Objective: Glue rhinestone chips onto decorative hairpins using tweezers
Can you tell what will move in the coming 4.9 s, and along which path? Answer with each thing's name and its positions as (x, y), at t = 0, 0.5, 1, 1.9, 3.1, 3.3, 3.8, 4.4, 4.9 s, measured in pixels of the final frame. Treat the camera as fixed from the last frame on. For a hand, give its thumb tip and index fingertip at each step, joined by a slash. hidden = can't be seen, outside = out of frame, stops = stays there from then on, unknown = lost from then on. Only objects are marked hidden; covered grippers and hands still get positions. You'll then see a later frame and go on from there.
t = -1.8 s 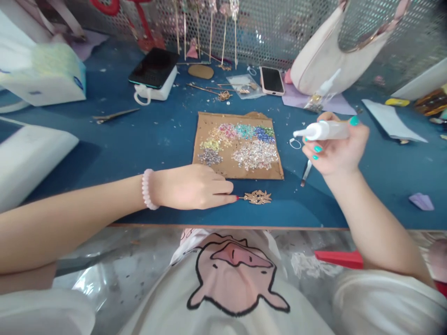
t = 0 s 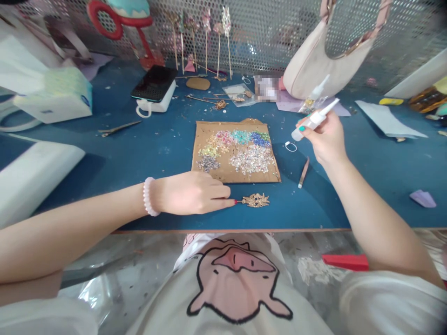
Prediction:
white glue bottle with yellow label: (314, 121) (316, 120) (308, 125) stops
small white glue cap with ring: (291, 146) (291, 146) (291, 146) (291, 146) (290, 144) (288, 144) (331, 102) stops
right hand: (301, 128)/(315, 115) (304, 125)/(320, 115) (295, 133)/(302, 118) (293, 137)/(299, 123) (288, 146)/(286, 143) (286, 144)/(283, 144) (332, 107)/(330, 100) (329, 105)/(325, 100) (335, 104)/(329, 98)

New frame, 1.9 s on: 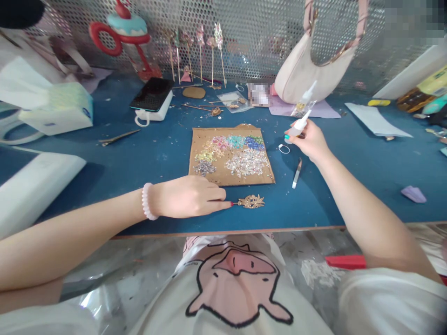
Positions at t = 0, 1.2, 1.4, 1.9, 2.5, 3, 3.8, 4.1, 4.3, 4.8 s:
small white glue cap with ring: (284, 149) (283, 147) (282, 146) (318, 107) (316, 108) (319, 106) (323, 103) (317, 105) stops
right hand: (286, 140)/(291, 126) (281, 149)/(280, 145) (280, 146)/(277, 147) (319, 111)/(317, 105) (316, 110)/(312, 104) (322, 108)/(316, 103) (326, 105)/(322, 101) (321, 108)/(315, 103) (320, 107)/(314, 103) (317, 108)/(310, 104)

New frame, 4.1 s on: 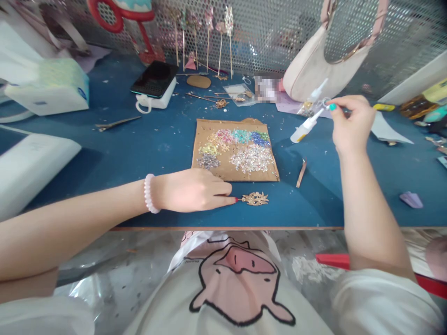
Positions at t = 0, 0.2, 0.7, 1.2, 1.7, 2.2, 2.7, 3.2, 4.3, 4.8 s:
gold ornamental hairpin: (246, 199) (246, 198) (246, 198) (246, 199) (246, 199) (245, 199) (245, 199) (244, 200) (237, 200) (234, 200)
metal tweezers: (302, 173) (302, 173) (302, 173) (302, 173) (302, 173) (302, 173) (302, 173) (305, 172) (302, 164) (290, 156)
left hand: (224, 197)/(235, 199) (224, 197)/(235, 199) (224, 197)/(236, 199) (225, 197)/(237, 199) (224, 197)/(236, 199) (222, 198)/(236, 199) (223, 198)/(235, 199) (223, 198)/(235, 199) (214, 197)/(217, 199) (213, 200)/(207, 204)
right hand: (331, 107)/(326, 102) (331, 106)/(325, 101) (327, 107)/(321, 102) (326, 109)/(319, 105) (326, 111)/(318, 107) (325, 110)/(319, 103) (307, 144)/(318, 151) (296, 161)/(308, 163) (294, 152)/(298, 145) (283, 159)/(282, 152)

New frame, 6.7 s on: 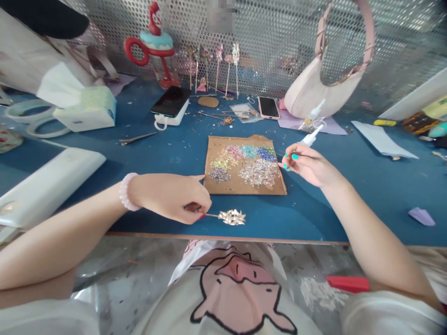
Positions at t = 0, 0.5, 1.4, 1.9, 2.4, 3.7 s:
gold ornamental hairpin: (221, 217) (229, 239) (233, 161) (231, 170) (253, 189) (253, 196)
cardboard tray of rhinestone chips: (244, 166) (258, 179) (260, 180) (257, 180) stops
metal tweezers: (299, 156) (314, 173) (314, 168) (310, 171) (288, 187) (291, 191)
left hand: (197, 212)/(189, 220) (201, 232)/(198, 241) (213, 170)/(216, 173) (217, 177)/(226, 177) (230, 195)/(243, 198) (231, 201)/(238, 213)
right hand: (292, 158)/(289, 156) (319, 175)/(308, 180) (310, 166)/(304, 169) (309, 169)/(302, 175) (270, 197)/(263, 182) (271, 205)/(264, 184)

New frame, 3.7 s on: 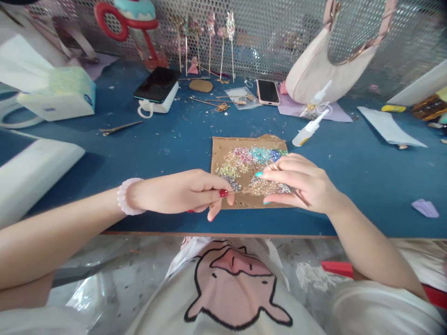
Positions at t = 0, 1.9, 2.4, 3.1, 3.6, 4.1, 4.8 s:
gold ornamental hairpin: (248, 191) (242, 180) (243, 178) (246, 174) (244, 179) (238, 187) (218, 194)
cardboard tray of rhinestone chips: (253, 172) (253, 172) (253, 172) (253, 171) (263, 185) (261, 186) (256, 186)
metal tweezers: (290, 186) (295, 182) (296, 182) (296, 177) (291, 181) (287, 187) (265, 191)
right hand: (268, 200)/(261, 178) (268, 187)/(264, 170) (269, 186)/(265, 170) (270, 182)/(268, 166) (267, 185)/(264, 170) (262, 192)/(256, 176) (242, 198)/(235, 183)

